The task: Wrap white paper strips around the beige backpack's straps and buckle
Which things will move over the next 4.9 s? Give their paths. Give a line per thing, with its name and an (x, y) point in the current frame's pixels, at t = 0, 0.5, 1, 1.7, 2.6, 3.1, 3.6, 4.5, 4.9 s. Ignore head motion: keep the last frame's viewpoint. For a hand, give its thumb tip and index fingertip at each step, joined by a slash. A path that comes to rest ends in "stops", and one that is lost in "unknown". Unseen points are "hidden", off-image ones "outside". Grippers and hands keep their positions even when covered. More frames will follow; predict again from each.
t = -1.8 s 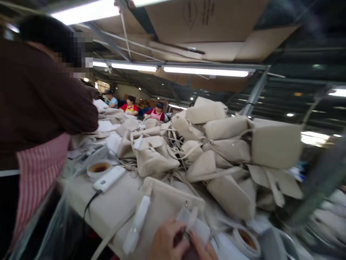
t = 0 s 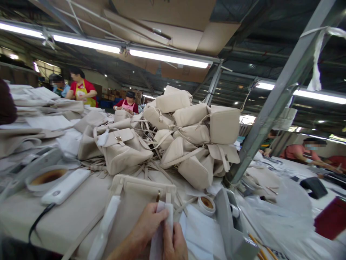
beige backpack: (136, 220) (136, 221) (135, 222) (134, 220) (133, 213) (131, 213) (131, 217) (129, 227) (129, 227)
white paper strip: (163, 227) (160, 225) (160, 227) (158, 226) (155, 228) (155, 226) (153, 231) (154, 234) (154, 235)
clear tape piece: hidden hidden hidden hidden hidden hidden (240, 216) (165, 213) (163, 223)
left hand: (173, 211)/(168, 218) (170, 208)/(165, 216) (167, 213)/(163, 222) (167, 211)/(164, 221) (168, 215)/(166, 221) (166, 215)/(161, 224) (167, 218)/(160, 225) (167, 216)/(162, 225) (161, 206)/(160, 221)

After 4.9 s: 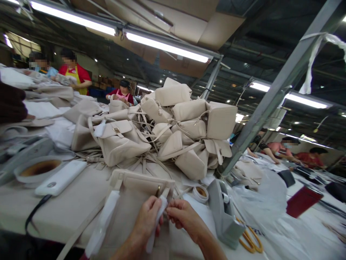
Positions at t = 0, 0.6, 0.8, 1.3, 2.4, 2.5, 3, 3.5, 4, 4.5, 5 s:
beige backpack: (132, 215) (130, 216) (130, 216) (128, 219) (128, 216) (129, 217) (128, 217) (130, 224) (130, 228) (133, 216) (135, 204)
white paper strip: (156, 221) (154, 219) (154, 220) (155, 207) (152, 210) (153, 210) (149, 219) (153, 226) (152, 223) (153, 188) (150, 178)
left hand: (163, 195)/(161, 208) (161, 196)/(162, 195) (160, 196)/(160, 192) unknown
right hand: (167, 210)/(168, 212) (158, 202)/(165, 206) (160, 203)/(165, 207) (158, 203)/(158, 208) (167, 190)/(152, 193) (161, 194)/(153, 193) (161, 206)/(154, 191) (156, 234)/(159, 199) (150, 230)/(163, 196) (151, 194)/(160, 175) (149, 186)/(155, 167)

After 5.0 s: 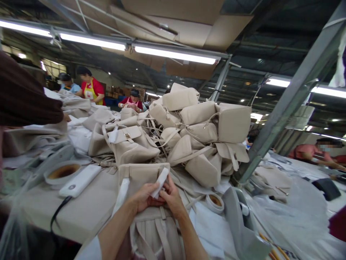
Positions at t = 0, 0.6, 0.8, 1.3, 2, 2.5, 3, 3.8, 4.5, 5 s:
beige backpack: (145, 209) (144, 207) (142, 207) (140, 200) (140, 199) (140, 203) (141, 208) (142, 206) stops
clear tape piece: hidden hidden hidden hidden (247, 213) (268, 239) (173, 207) (161, 193) hidden hidden
left hand: (162, 183)/(164, 188) (164, 185)/(162, 193) (165, 191)/(163, 194) (166, 190)/(161, 200) (165, 192)/(160, 200) (166, 192)/(160, 200) (162, 194)/(161, 198) (165, 196)/(164, 197) (160, 185)/(164, 188) (160, 187)/(161, 183)
right hand: (159, 192)/(164, 172) (160, 184)/(159, 183) (159, 183)/(159, 182) (208, 195)/(205, 195) (248, 215)/(251, 223) (271, 252)/outside (179, 212)/(183, 220) (162, 193)/(166, 201) (160, 194)/(158, 189) (160, 193)/(158, 187)

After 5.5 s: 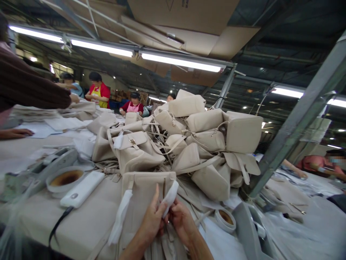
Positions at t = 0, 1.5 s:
beige backpack: (148, 218) (147, 209)
right hand: (172, 211)/(165, 200) (182, 187)/(164, 188)

